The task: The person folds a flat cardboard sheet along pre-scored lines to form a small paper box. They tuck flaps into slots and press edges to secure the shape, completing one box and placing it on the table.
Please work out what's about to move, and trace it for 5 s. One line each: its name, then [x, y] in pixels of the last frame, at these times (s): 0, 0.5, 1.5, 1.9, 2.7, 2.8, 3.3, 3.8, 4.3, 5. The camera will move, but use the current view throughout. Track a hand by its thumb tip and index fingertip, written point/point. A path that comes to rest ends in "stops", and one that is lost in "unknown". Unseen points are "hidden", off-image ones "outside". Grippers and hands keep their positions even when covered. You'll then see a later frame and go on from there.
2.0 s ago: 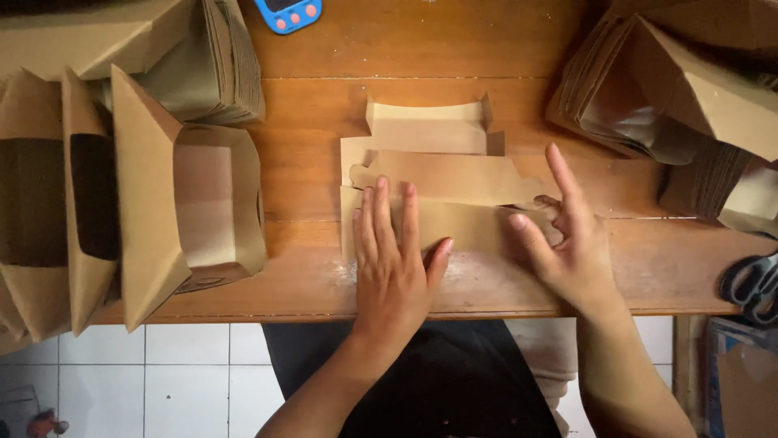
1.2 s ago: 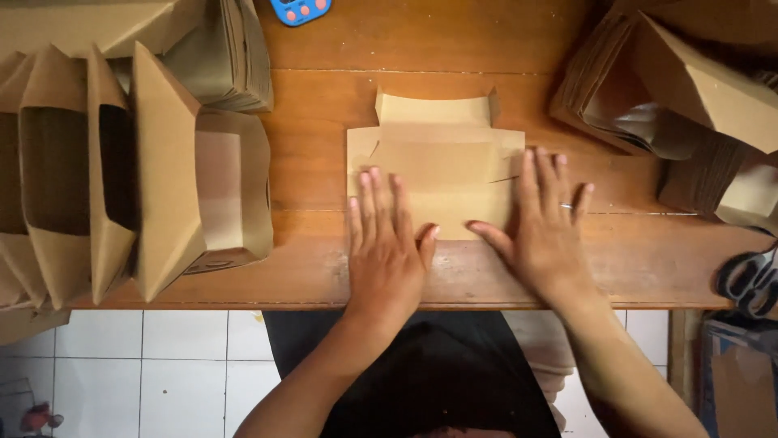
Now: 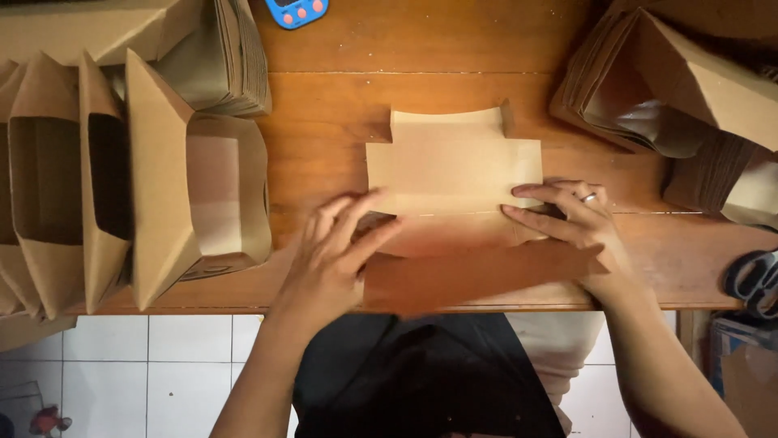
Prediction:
brown cardboard box blank: [455, 207] [474, 169] [449, 165] [452, 189] [437, 223] [435, 226] [435, 245] [434, 246] [449, 223] [438, 231]
left hand: [338, 260]/[401, 222] [425, 233]/[393, 240] [420, 215]/[371, 154] [343, 208]/[359, 221] [390, 142]/[382, 69] [384, 139]/[409, 76] [393, 171]/[401, 162] [425, 200]/[405, 148] [393, 185]/[367, 133] [348, 173]/[351, 161]
right hand: [516, 238]/[507, 211] [513, 227]/[525, 220] [518, 198]/[552, 153] [590, 228]/[581, 254] [488, 131]/[492, 105] [494, 132]/[495, 115] [465, 188]/[471, 160] [465, 193]/[474, 156] [477, 162]/[511, 102] [486, 150]/[519, 94]

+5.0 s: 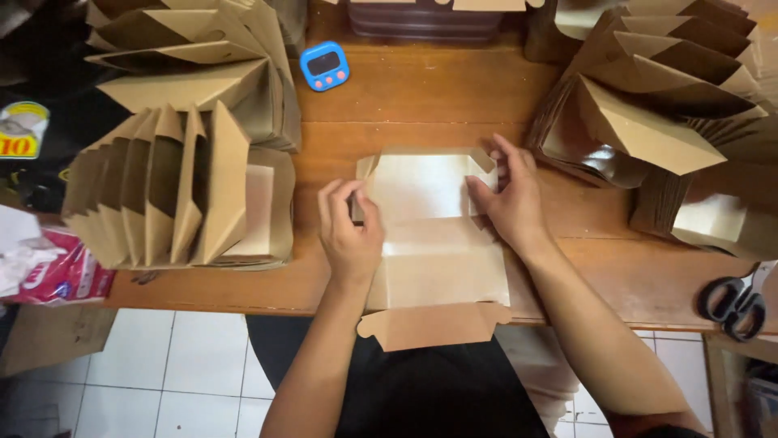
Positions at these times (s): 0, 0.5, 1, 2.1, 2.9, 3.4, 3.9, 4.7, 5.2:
brown cardboard box blank: [430, 246] [437, 239] [428, 235] [422, 215] [419, 182] [405, 179] [404, 235] [377, 244] [379, 258]
left hand: [356, 193]/[358, 182] [379, 196]/[385, 183] [364, 189]/[359, 177] [346, 192]/[341, 187] [474, 259]/[466, 221] [419, 250]/[422, 243] [426, 268]/[435, 274] [404, 263]/[403, 271] [398, 270]/[414, 257]
right hand: [473, 182]/[497, 137] [457, 184]/[470, 144] [471, 180]/[475, 142] [464, 209]/[472, 196] [452, 196]/[470, 191] [444, 205]/[457, 202] [460, 251]/[459, 243] [444, 278]/[411, 262] [422, 270]/[414, 262]

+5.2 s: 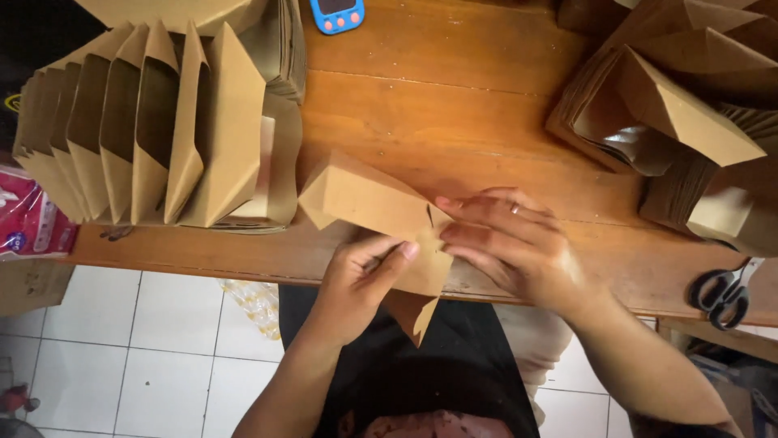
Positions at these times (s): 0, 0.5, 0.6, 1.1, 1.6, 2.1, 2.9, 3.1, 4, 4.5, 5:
brown cardboard box blank: [395, 231] [393, 219] [389, 217] [416, 205] [416, 205] [414, 213] [459, 186] [419, 189] [417, 220] [412, 219] [414, 209]
left hand: [412, 245]/[428, 231] [414, 236]/[426, 244] [416, 226]/[385, 272] [454, 250]/[460, 233] [456, 253]/[462, 241] [464, 256]/[444, 216] [462, 252]/[451, 223] [477, 237]/[471, 237] [480, 240]/[480, 235] [484, 246]/[485, 246] [487, 233]/[483, 229]
right hand: [447, 248]/[439, 238] [448, 267]/[437, 241] [458, 302]/[444, 264] [482, 252]/[496, 246] [485, 257]/[507, 240] [492, 267]/[490, 253] [516, 247]/[514, 233] [515, 249]/[513, 232] [493, 240]/[495, 238] [499, 241]/[499, 235] [497, 225]/[502, 222]

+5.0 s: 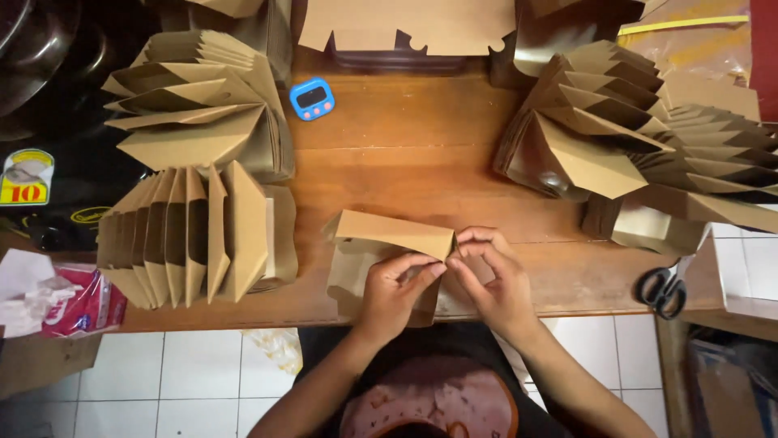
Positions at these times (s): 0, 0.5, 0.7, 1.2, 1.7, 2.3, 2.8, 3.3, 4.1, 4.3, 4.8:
left hand: [444, 268]/[442, 264] [443, 271]/[438, 267] [445, 270]/[440, 264] [448, 270]/[446, 262] [450, 272]/[449, 263] [445, 260]/[437, 250] [442, 253]/[438, 245] [439, 250]/[435, 246] [438, 253]/[431, 253] [442, 258]/[432, 256] [441, 256]/[432, 245]
right hand: [450, 260]/[454, 258] [450, 262]/[455, 260] [451, 261]/[453, 259] [452, 259]/[456, 254] [463, 263]/[465, 261] [450, 249]/[457, 244] [450, 241]/[452, 238] [448, 246]/[451, 241] [449, 248]/[450, 245] [450, 254]/[453, 249] [442, 257]/[446, 252]

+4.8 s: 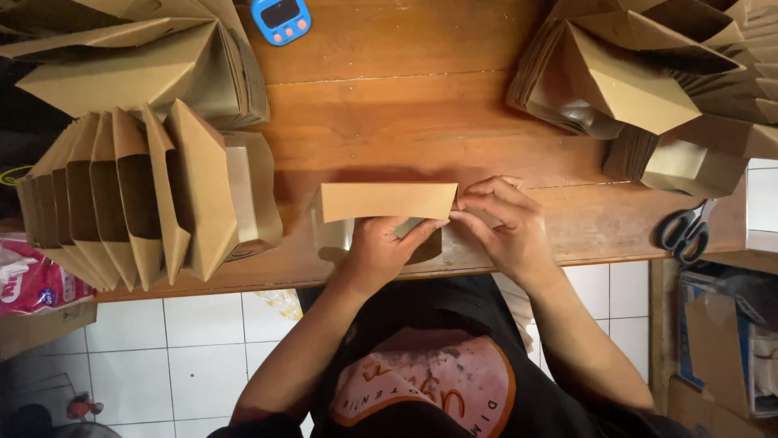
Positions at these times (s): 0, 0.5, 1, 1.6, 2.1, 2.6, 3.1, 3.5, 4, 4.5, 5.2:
brown cardboard box blank: [382, 218] [385, 215] [386, 227] [380, 215] [378, 220] [390, 230] [409, 236] [457, 220] [448, 233] [443, 231] [436, 225]
left hand: [450, 212]/[439, 199] [449, 224]/[437, 206] [450, 227]/[443, 208] [427, 225]/[428, 197] [430, 223]/[429, 202] [441, 234]/[447, 217] [451, 240]/[449, 218] [450, 259]/[466, 240] [395, 217]/[391, 208] [397, 222]/[397, 218] [405, 228]/[397, 225]
right hand: [449, 211]/[454, 205] [455, 216]/[458, 210] [461, 218]/[457, 217] [446, 224]/[443, 219] [439, 225]/[444, 221] [441, 219]/[455, 222] [469, 200]/[482, 199] [518, 176]/[515, 183] [519, 171]/[520, 176] [447, 229]/[451, 215] [424, 233]/[429, 229]

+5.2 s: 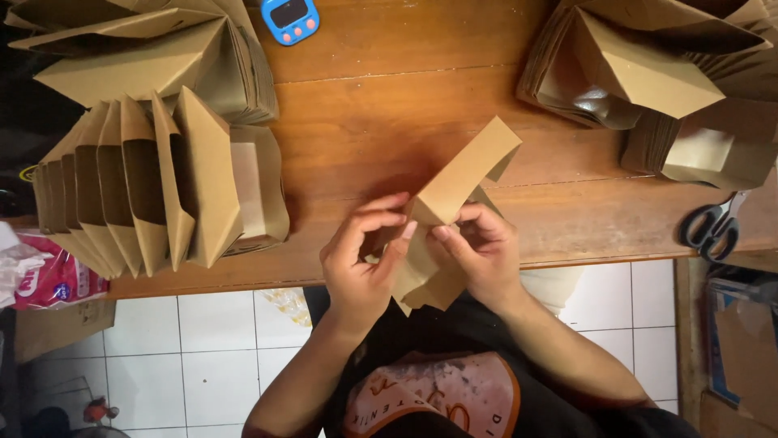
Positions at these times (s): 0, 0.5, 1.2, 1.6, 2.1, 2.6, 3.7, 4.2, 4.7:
brown cardboard box blank: [447, 219] [447, 222] [446, 221] [439, 215] [443, 219] [442, 226] [441, 244] [413, 250] [459, 228]
left hand: [416, 220]/[408, 217] [416, 233]/[417, 230] [407, 230]/[407, 233] [409, 225]/[408, 223] [419, 232]/[405, 226] [427, 246]/[421, 208] [398, 245]/[393, 198] [352, 213]/[336, 179] [419, 244]/[377, 170]
right hand: [435, 229]/[441, 225] [428, 232]/[434, 225] [429, 238]/[434, 230] [431, 227]/[427, 216] [420, 228]/[434, 222] [413, 247]/[422, 239] [418, 238]/[427, 250] [422, 293]/[408, 251] [531, 172]/[538, 147]

